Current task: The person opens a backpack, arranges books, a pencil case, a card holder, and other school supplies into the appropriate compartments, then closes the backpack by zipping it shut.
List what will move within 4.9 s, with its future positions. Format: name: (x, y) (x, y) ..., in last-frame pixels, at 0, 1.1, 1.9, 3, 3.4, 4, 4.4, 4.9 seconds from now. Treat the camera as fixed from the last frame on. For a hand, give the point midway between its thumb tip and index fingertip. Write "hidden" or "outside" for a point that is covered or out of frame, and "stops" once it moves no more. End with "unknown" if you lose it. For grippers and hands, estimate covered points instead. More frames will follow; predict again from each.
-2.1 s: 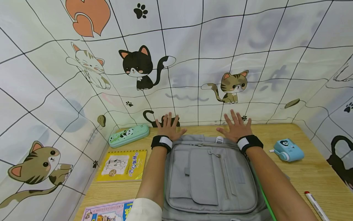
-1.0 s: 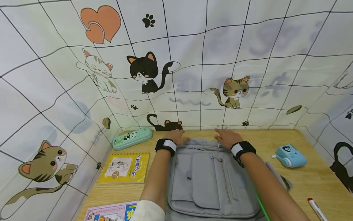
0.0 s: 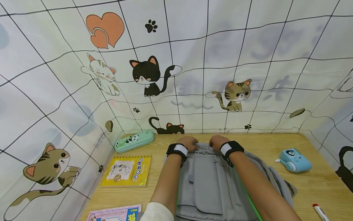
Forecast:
left hand: (201, 146) (201, 147) (201, 147) (209, 143) (219, 148) stops
right hand: (214, 148) (218, 148) (221, 146) (234, 146) (234, 146) (243, 148) (248, 149) (256, 152)

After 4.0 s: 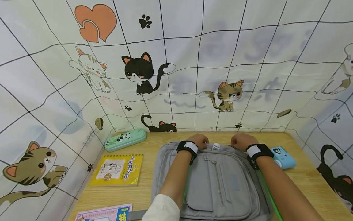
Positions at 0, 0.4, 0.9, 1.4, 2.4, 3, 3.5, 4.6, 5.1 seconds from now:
left hand: (211, 147) (210, 147) (210, 147) (221, 146) (224, 149) (224, 148) (223, 148) (170, 151) (176, 144)
right hand: (234, 146) (238, 148) (246, 151) (245, 152) (255, 158) (264, 165) (267, 168) (222, 152) (231, 155)

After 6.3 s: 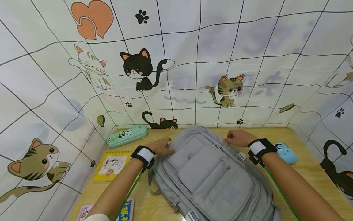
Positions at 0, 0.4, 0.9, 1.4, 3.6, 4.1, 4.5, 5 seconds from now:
gray backpack: (212, 178) (211, 174) (215, 173) (213, 173) (209, 172) stops
left hand: (177, 144) (172, 152) (185, 137) (191, 132) outside outside outside outside
right hand: (228, 141) (222, 140) (237, 147) (245, 154) outside outside outside outside

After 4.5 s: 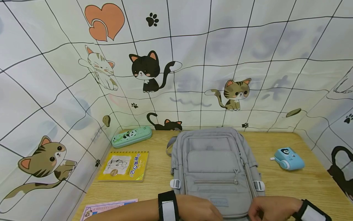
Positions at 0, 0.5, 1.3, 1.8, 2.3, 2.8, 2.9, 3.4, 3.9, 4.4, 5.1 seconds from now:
left hand: outside outside outside outside (190, 220) (183, 211) (182, 210) (181, 210) (179, 202) (175, 190) (173, 179)

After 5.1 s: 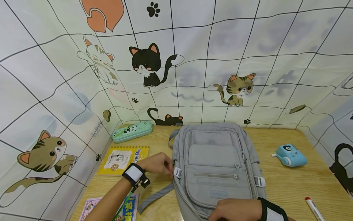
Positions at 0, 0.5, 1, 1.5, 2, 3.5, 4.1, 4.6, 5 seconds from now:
yellow diary book: (124, 160) (124, 160) (124, 160) (124, 160) (124, 160) (126, 161) (130, 172) (164, 184) (197, 203)
left hand: (174, 175) (174, 167) (173, 163) (170, 157) (143, 158) (139, 156) (140, 160) (171, 166) (203, 186)
right hand: outside outside outside outside (218, 216) (220, 152) (219, 154) (218, 151) (215, 150)

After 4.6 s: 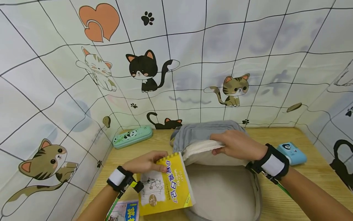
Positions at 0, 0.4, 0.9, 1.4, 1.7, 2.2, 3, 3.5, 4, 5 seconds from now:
yellow diary book: (164, 185) (197, 203) (208, 191) (210, 186) (210, 186) (212, 185) (214, 170) (211, 168) stops
pink comic book: (119, 212) (119, 212) (119, 212) (119, 212) (119, 212) (119, 212) (119, 212) (119, 212) (123, 211) (127, 202)
left hand: (171, 168) (203, 186) (208, 170) (201, 170) (212, 196) (218, 197) (211, 173) (157, 186) (132, 204) (132, 193)
right hand: (216, 151) (214, 150) (212, 154) (211, 155) (211, 155) (212, 157) stops

